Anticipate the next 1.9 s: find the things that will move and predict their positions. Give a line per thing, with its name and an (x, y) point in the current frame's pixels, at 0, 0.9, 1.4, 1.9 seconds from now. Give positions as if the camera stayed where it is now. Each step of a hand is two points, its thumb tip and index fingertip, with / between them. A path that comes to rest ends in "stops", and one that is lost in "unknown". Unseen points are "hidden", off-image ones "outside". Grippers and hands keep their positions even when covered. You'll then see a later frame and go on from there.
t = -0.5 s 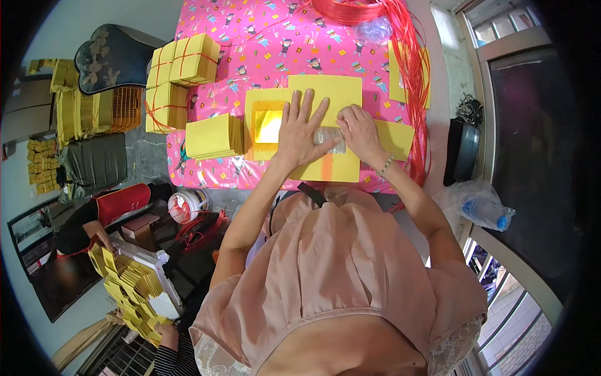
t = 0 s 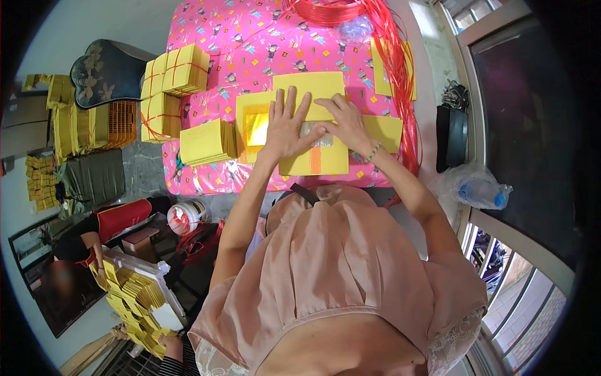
folded yellow joss paper sheet: (310, 95) (354, 97) (382, 126) (375, 129)
left hand: (323, 132)/(308, 94) (335, 116)/(356, 98) (335, 151)/(343, 127) (316, 163)/(317, 143)
right hand: (320, 121)/(323, 110) (381, 99)/(381, 92) (402, 133)/(398, 124) (389, 134)/(391, 127)

